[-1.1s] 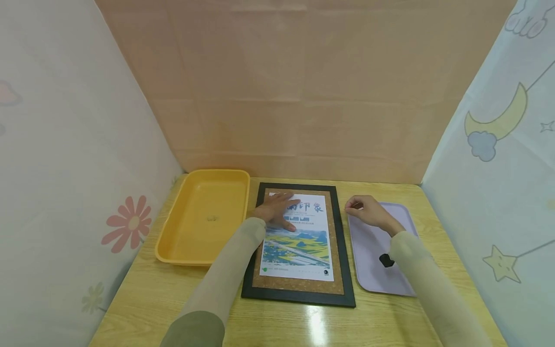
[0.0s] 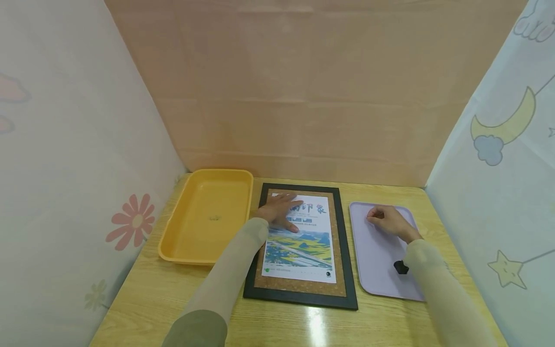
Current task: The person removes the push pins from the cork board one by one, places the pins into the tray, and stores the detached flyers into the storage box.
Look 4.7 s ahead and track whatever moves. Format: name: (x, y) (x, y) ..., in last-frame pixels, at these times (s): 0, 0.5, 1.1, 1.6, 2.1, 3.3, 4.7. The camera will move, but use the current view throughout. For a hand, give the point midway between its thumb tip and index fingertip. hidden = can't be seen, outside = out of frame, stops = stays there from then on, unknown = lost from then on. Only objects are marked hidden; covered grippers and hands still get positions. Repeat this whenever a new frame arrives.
right hand: (375, 221) (372, 219) (371, 220) (370, 220) (375, 219) (341, 253) (333, 278)

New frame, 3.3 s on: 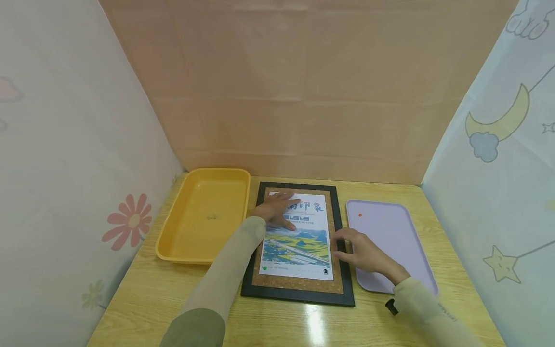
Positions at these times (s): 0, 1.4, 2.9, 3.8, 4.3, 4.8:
right hand: (338, 251) (330, 275) stops

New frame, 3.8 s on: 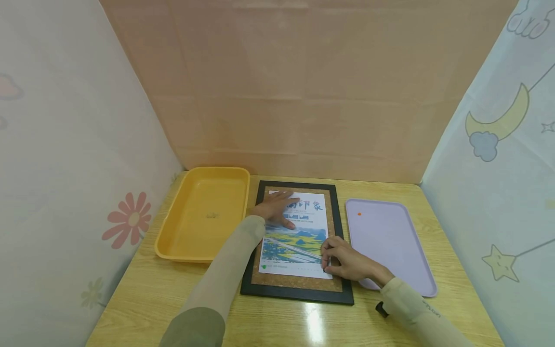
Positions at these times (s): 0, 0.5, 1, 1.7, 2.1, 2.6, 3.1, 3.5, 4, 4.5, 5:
black push pin: (325, 269) (325, 269) (325, 269) (326, 269) (325, 269) (326, 266) (342, 255) (358, 236) (366, 223) (367, 216) (366, 215)
right hand: (329, 275) (329, 274) (330, 274) (332, 275) (332, 276) (334, 272) (348, 257) (365, 239) (374, 226) (374, 219) (375, 217)

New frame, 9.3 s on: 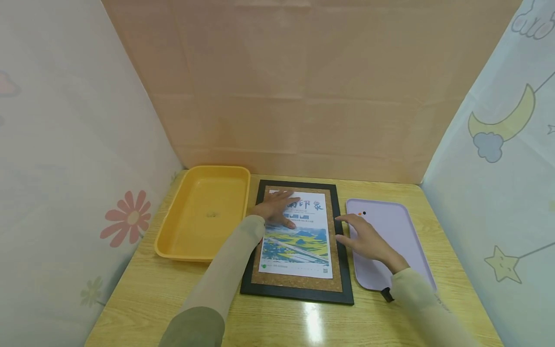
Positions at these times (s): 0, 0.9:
right hand: (342, 230) (299, 255)

